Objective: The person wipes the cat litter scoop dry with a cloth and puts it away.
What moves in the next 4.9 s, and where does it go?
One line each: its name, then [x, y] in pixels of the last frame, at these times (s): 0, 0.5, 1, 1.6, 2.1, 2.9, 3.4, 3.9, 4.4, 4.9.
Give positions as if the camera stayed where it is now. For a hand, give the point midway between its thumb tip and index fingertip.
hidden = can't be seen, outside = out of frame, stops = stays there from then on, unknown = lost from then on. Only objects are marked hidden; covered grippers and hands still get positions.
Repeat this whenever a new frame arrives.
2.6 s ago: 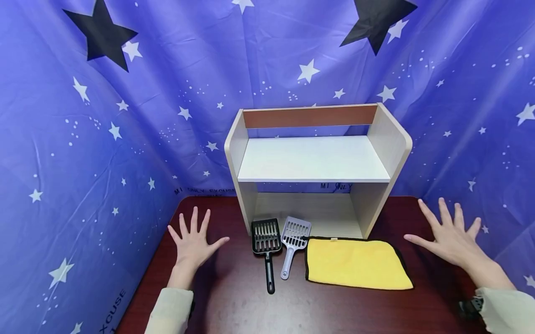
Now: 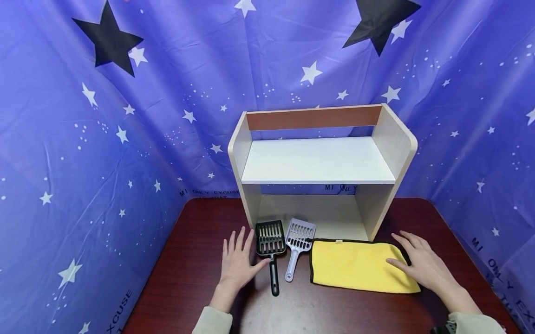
left hand: [264, 246] [278, 250] [287, 256] [294, 259] [297, 261] [300, 266] [297, 266] [297, 266] [299, 265] [293, 260]
right hand: [395, 249] [383, 251] [373, 251] [363, 251] [359, 251] [360, 257] [359, 259] [363, 255] [367, 255] [370, 252]

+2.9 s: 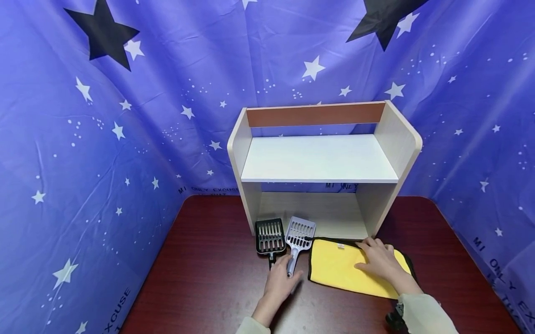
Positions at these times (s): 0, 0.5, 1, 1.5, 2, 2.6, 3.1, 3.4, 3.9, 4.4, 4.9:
light purple litter scoop: [299, 239] [299, 239] [299, 241] [299, 240] [299, 240] [290, 232] [293, 236] [294, 236] [296, 235] [300, 230] [306, 236]
yellow cloth with black trim: [360, 267] [357, 270] [357, 271] [359, 272] [360, 267] [349, 257] [347, 261] [341, 260] [346, 261] [349, 258] [343, 257]
left hand: [300, 265] [297, 265] [297, 265] [299, 264] [293, 259] [282, 253] [274, 254] [274, 254] [275, 252] stops
right hand: [360, 256] [360, 258] [364, 254] [368, 254] [371, 252] [368, 247] [361, 244] [358, 243] [355, 238] [348, 236] [341, 238]

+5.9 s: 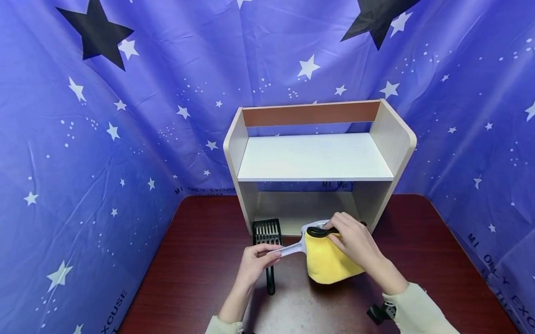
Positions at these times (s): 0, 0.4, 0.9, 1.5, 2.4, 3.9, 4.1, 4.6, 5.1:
light purple litter scoop: [307, 242] [307, 241] [302, 238] [306, 238] [302, 235] [293, 238] [299, 242] [308, 249] [306, 252]
yellow cloth with black trim: [332, 256] [331, 254] [325, 253] [326, 254] [328, 250] [340, 230] [338, 230] [324, 228] [316, 237]
left hand: [284, 253] [285, 253] [277, 249] [284, 250] [278, 249] [260, 247] [264, 250] [272, 250] [271, 249]
right hand: [332, 232] [331, 230] [325, 230] [328, 230] [338, 228] [354, 212] [349, 211] [334, 218] [325, 230]

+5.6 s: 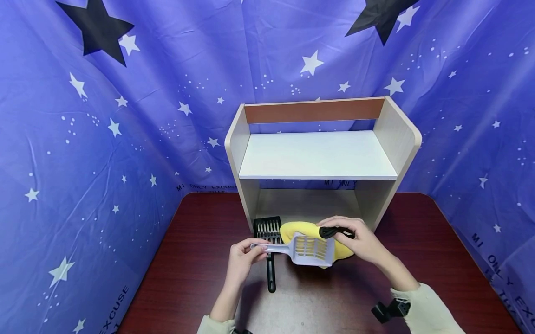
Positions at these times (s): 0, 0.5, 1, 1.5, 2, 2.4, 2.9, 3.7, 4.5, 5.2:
light purple litter scoop: [306, 250] [302, 246] [298, 242] [307, 248] [313, 255] [315, 258] [314, 264] [311, 258] [303, 249] [297, 241]
yellow cloth with black trim: [318, 238] [328, 243] [334, 245] [336, 246] [323, 245] [319, 247] [318, 255] [325, 255] [339, 258] [344, 260]
left hand: [270, 246] [265, 244] [262, 242] [269, 246] [275, 250] [277, 251] [277, 251] [272, 247] [266, 243] [260, 240]
right hand: [330, 232] [338, 231] [346, 230] [342, 225] [328, 227] [322, 231] [321, 237] [327, 236] [338, 236] [345, 238]

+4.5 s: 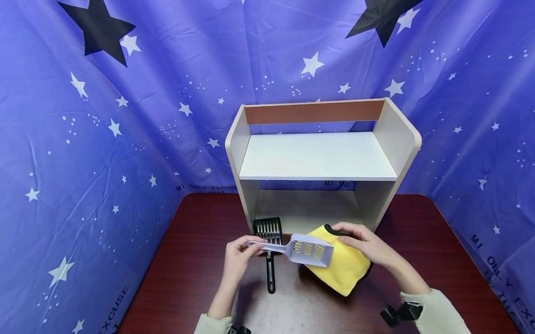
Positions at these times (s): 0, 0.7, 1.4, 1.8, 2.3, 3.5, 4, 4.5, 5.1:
light purple litter scoop: [303, 250] [297, 242] [293, 237] [294, 239] [307, 250] [312, 259] [308, 256] [303, 249] [297, 244]
yellow cloth with black trim: [339, 259] [344, 260] [348, 258] [351, 253] [338, 245] [321, 252] [326, 253] [336, 255] [340, 259]
right hand: [338, 237] [345, 238] [352, 234] [353, 229] [340, 225] [323, 238] [327, 237] [336, 236] [344, 239]

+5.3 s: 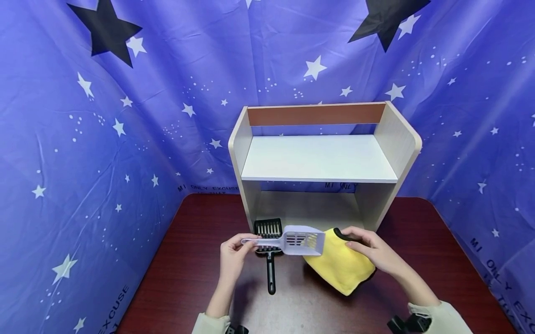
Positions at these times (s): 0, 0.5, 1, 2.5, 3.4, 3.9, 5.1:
light purple litter scoop: [295, 241] [290, 227] [298, 223] [306, 221] [304, 216] [303, 217] [299, 219]
yellow cloth with black trim: [342, 261] [340, 263] [334, 246] [327, 226] [321, 235] [318, 240] [322, 241]
left hand: [260, 240] [256, 236] [276, 247] [303, 255] [304, 249] [303, 249] [298, 250]
right hand: [347, 241] [348, 238] [346, 226] [343, 221] [337, 236] [331, 242] [340, 232]

